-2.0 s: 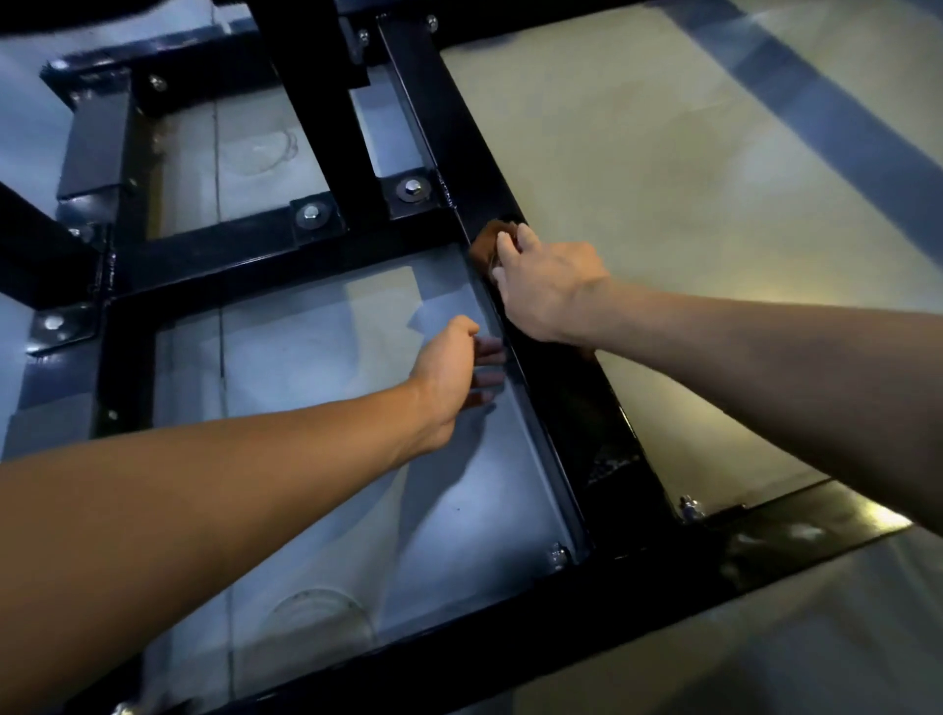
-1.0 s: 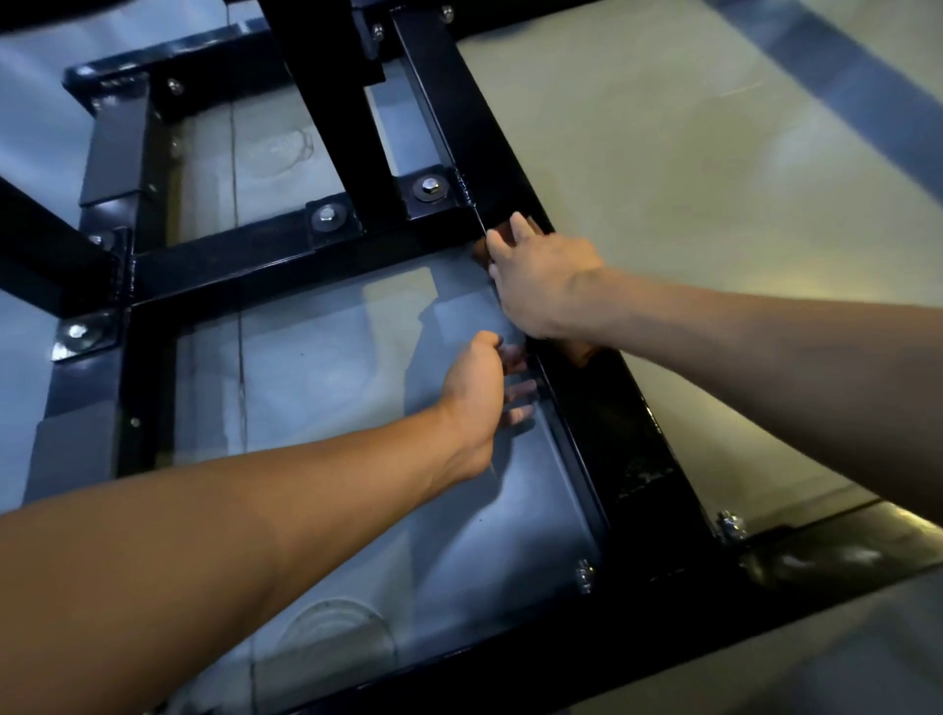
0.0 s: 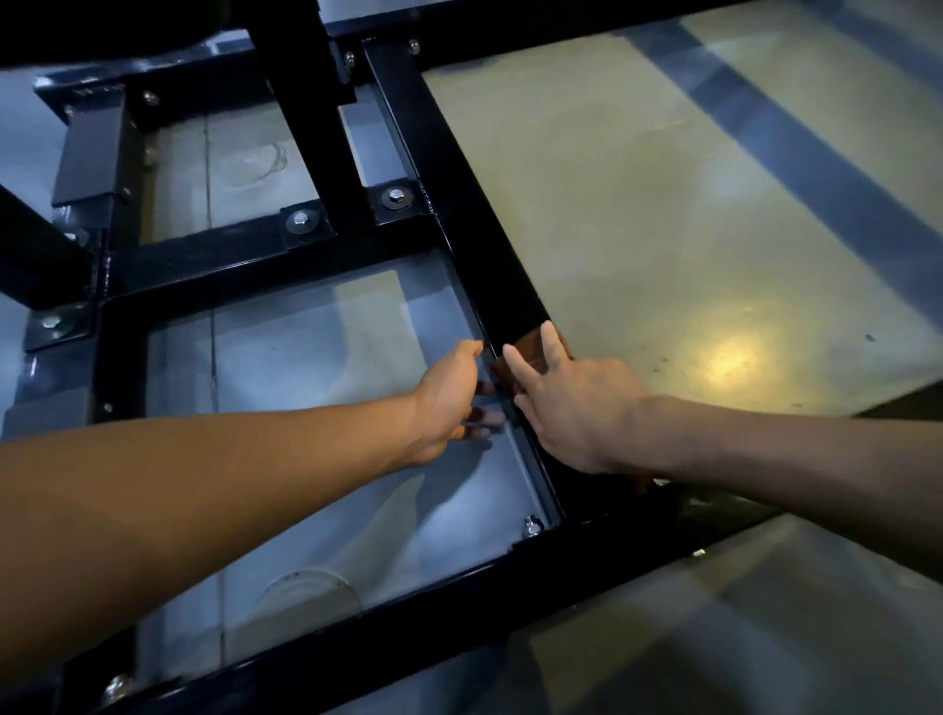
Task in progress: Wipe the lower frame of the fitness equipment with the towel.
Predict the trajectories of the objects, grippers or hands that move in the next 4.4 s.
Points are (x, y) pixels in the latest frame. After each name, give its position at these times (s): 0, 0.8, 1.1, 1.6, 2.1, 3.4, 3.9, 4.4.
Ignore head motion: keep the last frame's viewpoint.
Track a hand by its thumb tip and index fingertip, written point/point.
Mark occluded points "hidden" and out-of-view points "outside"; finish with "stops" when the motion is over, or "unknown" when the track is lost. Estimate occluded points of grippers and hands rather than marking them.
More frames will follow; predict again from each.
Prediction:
brown towel: (528, 355) (535, 372) (585, 449) (576, 456) (550, 460) (497, 259) (531, 265) (519, 248)
left hand: (479, 346)/(505, 364) (470, 361)/(489, 376) (478, 379)/(495, 397) (478, 375)/(496, 400) (475, 385)/(493, 413) (490, 194)/(497, 240) (478, 212)/(485, 213) (448, 203)/(472, 188)
right hand: (521, 394)/(506, 334) (567, 398)/(524, 378) (647, 474)/(580, 475) (648, 480)/(571, 484) (629, 481)/(545, 486) (520, 253)/(495, 214) (570, 173)/(535, 214) (580, 182)/(548, 194)

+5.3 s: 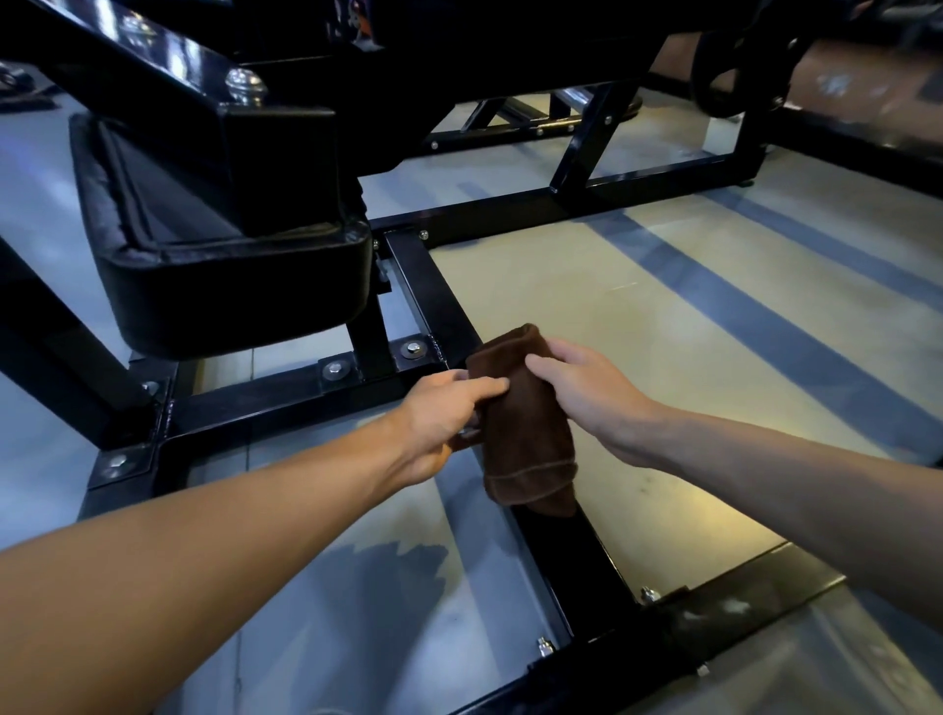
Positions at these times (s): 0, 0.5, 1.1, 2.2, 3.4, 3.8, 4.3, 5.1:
brown towel: (525, 422) (516, 428) (540, 387) (762, 560) (818, 543) (657, 632) (695, 594) (676, 625)
left hand: (508, 386)/(501, 380) (497, 384)/(506, 377) (547, 327)/(539, 337) (664, 481)/(671, 491) (555, 635)/(629, 578) (566, 631)/(632, 576) (555, 627)/(633, 574) (559, 628)/(633, 573)
right hand: (530, 359)/(506, 364) (528, 375)/(507, 374) (540, 329)/(529, 311) (744, 509)/(725, 501) (833, 573)/(827, 518) (692, 689)/(662, 620) (717, 638)/(707, 579) (703, 671)/(683, 606)

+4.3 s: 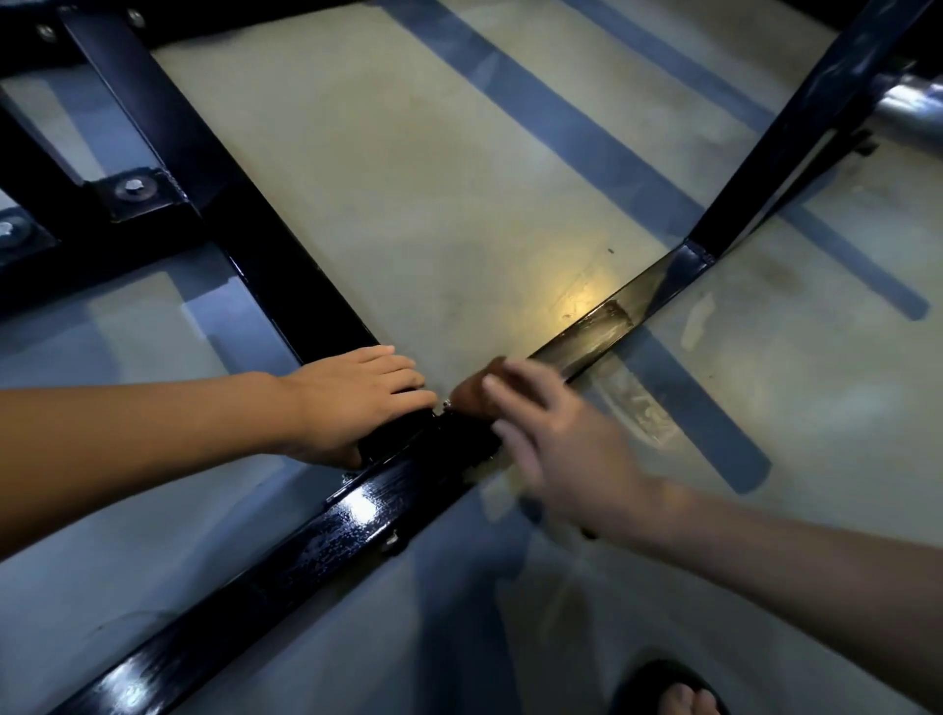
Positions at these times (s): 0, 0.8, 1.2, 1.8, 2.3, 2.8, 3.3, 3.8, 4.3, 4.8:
brown towel: (480, 392) (462, 424) (635, 297) (540, 361) (458, 425) (604, 310) (675, 261) (588, 319) (563, 333) (674, 256)
left hand: (362, 459)/(436, 391) (368, 459)/(436, 391) (366, 451)/(437, 394) (364, 451)/(436, 392) (364, 455)/(435, 390) (365, 466)/(439, 390) (374, 435)/(437, 392) (345, 463)/(426, 393) stops
right hand: (499, 424)/(491, 377) (485, 454)/(469, 406) (655, 304)/(651, 273) (565, 389)/(548, 350) (480, 458)/(463, 414) (611, 330)/(611, 296) (691, 272)/(688, 255) (614, 338)/(597, 312) (579, 361)/(575, 329) (688, 268)/(686, 250)

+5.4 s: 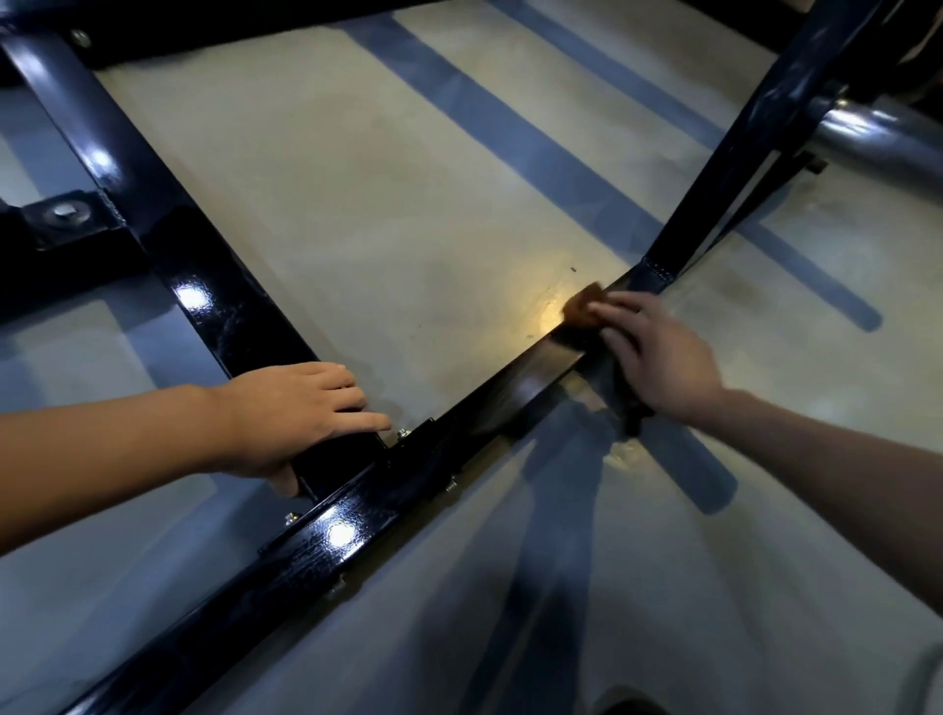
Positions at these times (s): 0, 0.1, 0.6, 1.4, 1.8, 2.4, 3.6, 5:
brown towel: (586, 308) (635, 281) (417, 452) (419, 398) (406, 335) (434, 313) (536, 317) (436, 389)
left hand: (297, 499)/(393, 414) (300, 493)/(396, 406) (279, 458)/(360, 388) (369, 296)/(374, 316) (317, 343)/(333, 373) (383, 352)/(393, 384) (323, 431)/(362, 379) (396, 388)/(401, 366)
right hand: (606, 329)/(594, 304) (649, 290)/(646, 272) (439, 482)/(421, 449) (402, 413)/(398, 401) (486, 299)/(461, 317) (472, 254)/(409, 279) (541, 325)/(552, 289) (451, 407)/(443, 370)

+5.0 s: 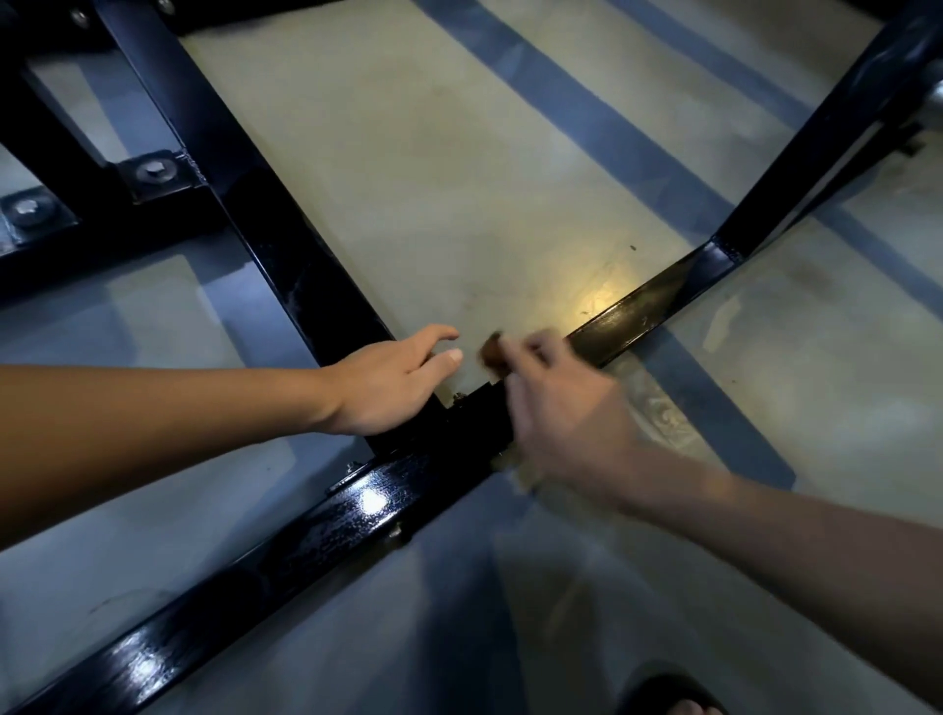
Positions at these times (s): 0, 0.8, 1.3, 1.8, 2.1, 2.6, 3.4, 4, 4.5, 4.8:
brown towel: (497, 354) (469, 383) (651, 263) (698, 235) (640, 280) (574, 322) (305, 488) (413, 404) (563, 269) outside
left hand: (459, 349)/(461, 330) (449, 344)/(456, 339) (553, 417)/(506, 392) (541, 426)/(509, 400) (543, 427)/(505, 401) (557, 414)/(506, 392) (290, 413)/(344, 372) (278, 381)/(338, 349) (316, 323)/(346, 317) (336, 101)/(379, 118)
right hand: (511, 372)/(504, 336) (490, 398)/(481, 368) (653, 276)/(656, 253) (719, 251)/(721, 218) (668, 302)/(660, 270) (597, 350)/(591, 314) (342, 532)/(319, 472) (425, 440)/(415, 403) (551, 231)/(538, 256) outside

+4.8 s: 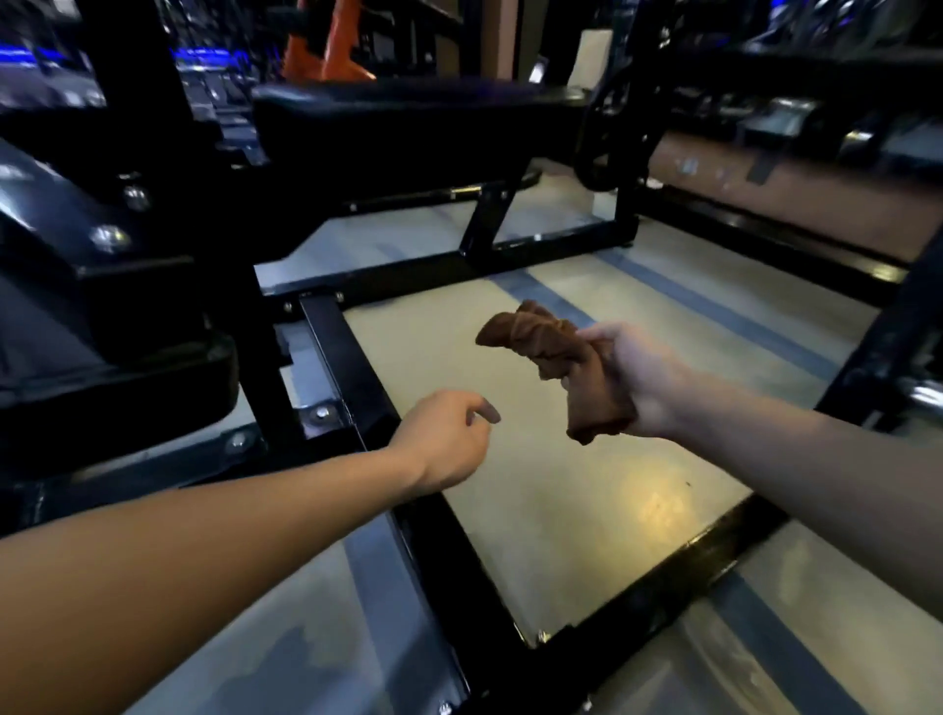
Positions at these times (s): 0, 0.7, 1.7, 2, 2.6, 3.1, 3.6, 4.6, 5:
brown towel: (567, 361) (465, 380) (488, 380) (476, 395) (490, 399) (490, 398) (506, 421) (586, 406) (658, 399)
left hand: (477, 414)/(499, 418) (446, 335)/(471, 347) (436, 360)/(445, 359) (435, 374)/(432, 353) (454, 386)/(459, 387) (451, 362)/(463, 400) (499, 386)/(504, 419) (591, 340)/(588, 357) (653, 325)/(640, 354)
right hand: (570, 339)/(537, 364) (496, 350)/(484, 368) (534, 328)/(519, 332) (510, 383)/(512, 345) (517, 356)/(507, 369) (501, 360)/(483, 385) (528, 371)/(518, 379) (587, 348)/(592, 383) (669, 339)/(649, 377)

